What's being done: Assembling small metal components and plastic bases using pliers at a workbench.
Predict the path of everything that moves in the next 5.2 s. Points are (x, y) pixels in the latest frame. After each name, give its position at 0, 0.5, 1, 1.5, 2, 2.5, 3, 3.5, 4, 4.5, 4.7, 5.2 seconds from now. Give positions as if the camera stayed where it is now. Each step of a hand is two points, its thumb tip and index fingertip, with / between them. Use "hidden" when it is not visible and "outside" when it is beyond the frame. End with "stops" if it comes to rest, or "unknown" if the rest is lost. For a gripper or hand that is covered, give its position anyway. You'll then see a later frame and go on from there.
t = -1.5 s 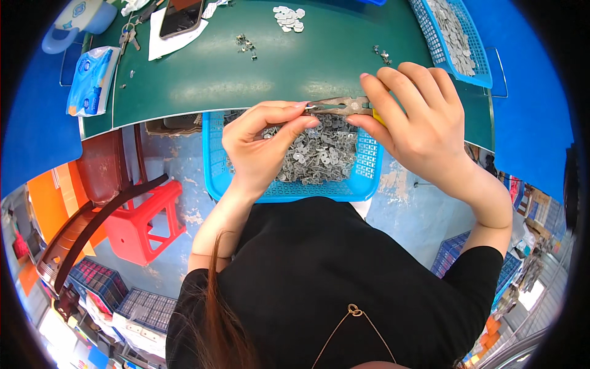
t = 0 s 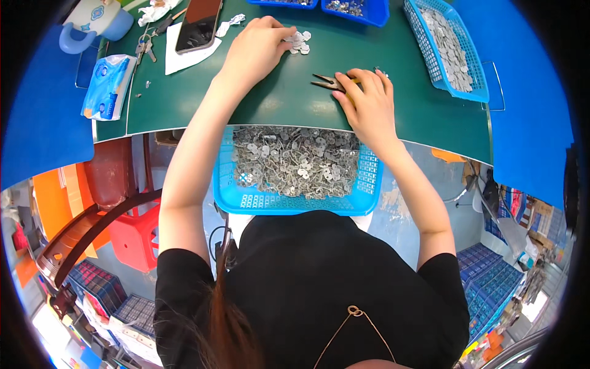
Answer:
small white plastic base: hidden (262, 23) (256, 99) (251, 116) (313, 109) (325, 113) (323, 112) (325, 117) (325, 121) (318, 110) (315, 105) (315, 101)
small metal clip: hidden (265, 77) (289, 90) (315, 105) (314, 112) (322, 116) (321, 115) (324, 119) (322, 121) (311, 108) (307, 104) (308, 102)
left hand: (289, 42)/(293, 35) (257, 30)/(260, 23) (254, 105)/(254, 93) (256, 129)/(255, 121) (305, 117)/(304, 110) (314, 125)/(313, 112) (314, 125)/(313, 112) (318, 132)/(315, 117) (318, 127)/(311, 122) (306, 112)/(303, 107) (306, 111)/(300, 102) (310, 111)/(304, 94)
right hand: (341, 93)/(342, 77) (275, 86)/(275, 76) (284, 83)/(284, 77) (321, 108)/(316, 99) (320, 119)/(321, 108) (328, 121)/(331, 114) (326, 122)/(329, 115) (329, 124)/(332, 113) (331, 124)/(329, 95) (379, 73)/(380, 66) (378, 64)/(379, 60) (342, 98)/(343, 87)

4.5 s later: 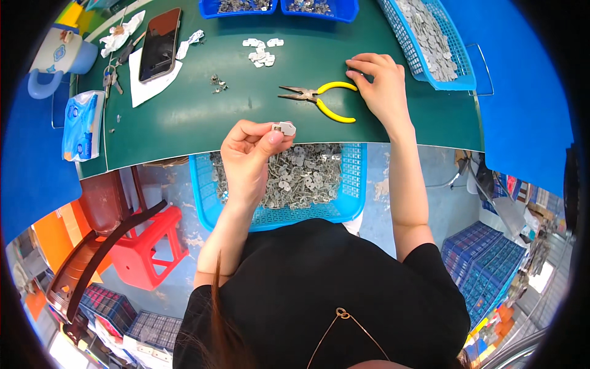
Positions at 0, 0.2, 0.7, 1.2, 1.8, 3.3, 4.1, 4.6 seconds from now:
yellow-handled needle-nose pliers: (316, 95) (316, 95) (316, 95) (316, 95) (316, 95) (317, 102) (328, 150) (332, 155)
small white plastic base: (286, 128) (282, 124) (281, 120) (287, 128) (283, 131) (279, 139) (273, 153) (281, 156)
left hand: (274, 132)/(270, 126) (273, 131)/(266, 122) (277, 131)/(269, 114) (282, 145)/(273, 129) (282, 146)/(275, 131) (272, 149)/(266, 137) (266, 157)/(261, 154) (269, 163)/(267, 158)
right hand: (352, 71)/(353, 64) (350, 62)/(350, 57) (309, 114)/(308, 101) (298, 136)/(303, 127) (298, 137)/(291, 127) (319, 112)/(323, 90) (334, 159)/(335, 134) (341, 167)/(345, 147)

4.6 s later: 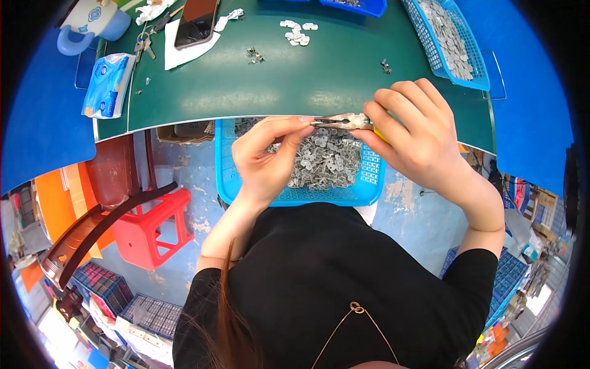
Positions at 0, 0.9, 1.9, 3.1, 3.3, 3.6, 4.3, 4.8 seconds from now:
yellow-handled needle-nose pliers: (363, 122) (373, 124) (361, 132) (345, 85) (345, 80) (347, 79) stops
small white plastic base: hidden hidden hidden hidden hidden hidden (230, 110) (297, 90)
left hand: (300, 128)/(300, 121) (312, 138)/(307, 126) (313, 139)/(308, 130) (306, 82)/(310, 71) (285, 25)/(290, 18) (275, 21)/(275, 18) (223, 107)/(224, 97) (290, 91)/(290, 81)
right hand: (370, 135)/(377, 112) (378, 139)/(383, 105) (371, 142)/(379, 114) (339, 92)/(347, 75) (342, 87)/(349, 72) (346, 84)/(351, 71) (281, 73)/(281, 68) (317, 87)/(313, 77)

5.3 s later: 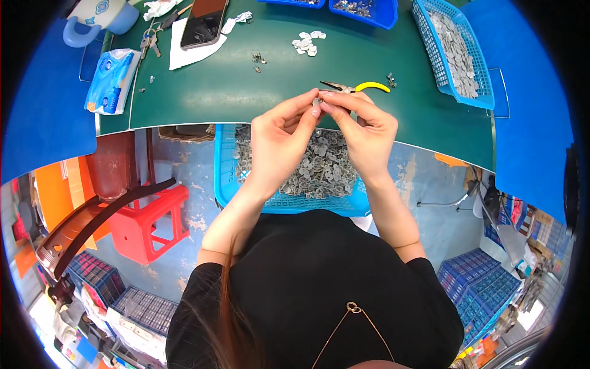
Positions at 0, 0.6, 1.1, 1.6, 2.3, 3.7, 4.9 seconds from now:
yellow-handled needle-nose pliers: (355, 89) (355, 89) (355, 89) (355, 89) (355, 89) (355, 89) (369, 95)
small white plastic base: (317, 102) (322, 111) (326, 118) (318, 114) (319, 114) (326, 117) (317, 123)
small metal clip: (317, 103) hidden hidden (308, 113) (310, 115) (319, 121) hidden
left hand: (316, 110)/(316, 90) (317, 111)/(319, 91) (320, 120)/(321, 104) (315, 120)/(310, 102) (314, 122)/(311, 109) (321, 131)/(316, 114) (308, 132)/(303, 121)
right hand: (329, 108)/(326, 94) (327, 111)/(320, 102) (345, 127)/(332, 108) (393, 70)/(396, 68) (411, 71)/(411, 67) (346, 129)/(339, 119) (369, 106)/(371, 86)

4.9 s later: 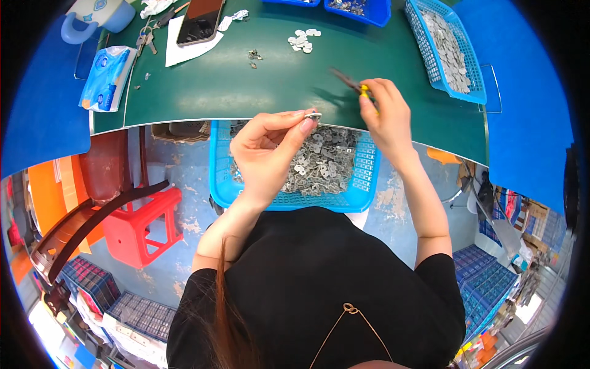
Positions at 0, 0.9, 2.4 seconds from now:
yellow-handled needle-nose pliers: (363, 90) (362, 127) (362, 137)
small white plastic base: (313, 116) (311, 123) (314, 132)
left hand: (304, 125)/(300, 115) (301, 130)/(298, 126) (311, 145)/(305, 135)
right hand: (363, 101)/(364, 82) (376, 134)/(374, 112) (380, 143)/(379, 118)

